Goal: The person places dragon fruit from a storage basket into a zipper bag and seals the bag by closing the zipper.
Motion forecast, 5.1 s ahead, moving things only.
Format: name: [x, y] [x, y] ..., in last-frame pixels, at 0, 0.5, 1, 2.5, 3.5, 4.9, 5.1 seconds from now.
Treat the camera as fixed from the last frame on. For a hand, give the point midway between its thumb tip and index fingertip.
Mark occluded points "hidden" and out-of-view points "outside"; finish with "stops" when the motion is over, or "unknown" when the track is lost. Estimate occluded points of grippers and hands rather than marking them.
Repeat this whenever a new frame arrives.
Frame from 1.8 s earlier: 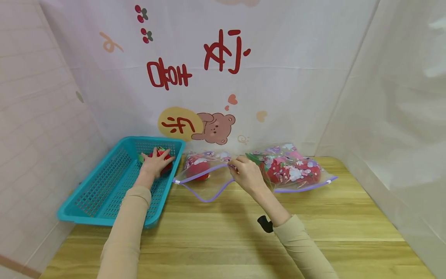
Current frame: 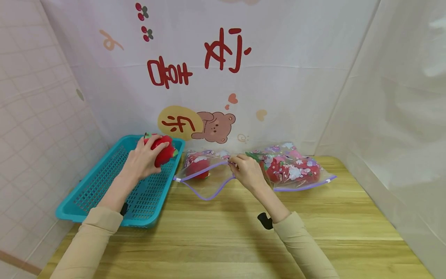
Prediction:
red dragon fruit: [160, 150] [175, 158] [193, 189] [204, 189] [206, 190] [215, 189] [213, 187]
left hand: [163, 157] [179, 170] [196, 205] [208, 203] [207, 197] [218, 200] [216, 196]

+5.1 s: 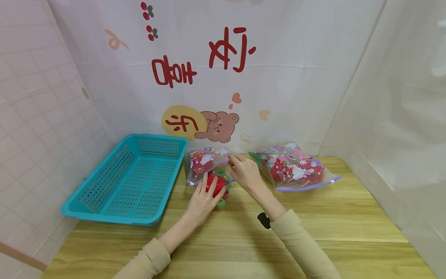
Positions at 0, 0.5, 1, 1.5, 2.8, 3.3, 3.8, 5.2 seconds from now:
red dragon fruit: [216, 187] [213, 186] [215, 186] [215, 187] [219, 184] [219, 183] [220, 181] [222, 177]
left hand: [219, 196] [216, 196] [219, 192] [217, 193] [224, 190] [223, 192] [225, 189] [225, 185]
right hand: [229, 165] [235, 171] [235, 174] [235, 173] [235, 172] [235, 173] [235, 174] [237, 177]

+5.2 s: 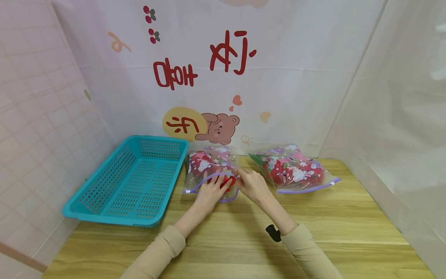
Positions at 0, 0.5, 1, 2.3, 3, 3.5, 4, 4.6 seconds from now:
left hand: [225, 186] [227, 183] [226, 183] [225, 182] [227, 177] [226, 189] [199, 187] [192, 196]
right hand: [237, 178] [236, 180] [237, 180] [243, 184] [248, 185] [243, 183] [242, 186] [252, 181]

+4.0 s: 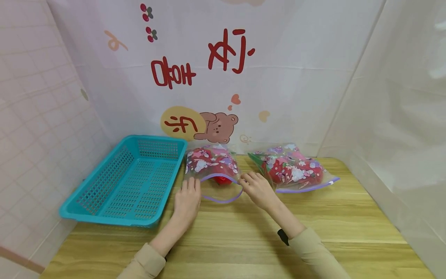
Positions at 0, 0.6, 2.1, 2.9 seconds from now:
left hand: [198, 187] [190, 196] [187, 201] unknown
right hand: [241, 186] [251, 181] [197, 201] unknown

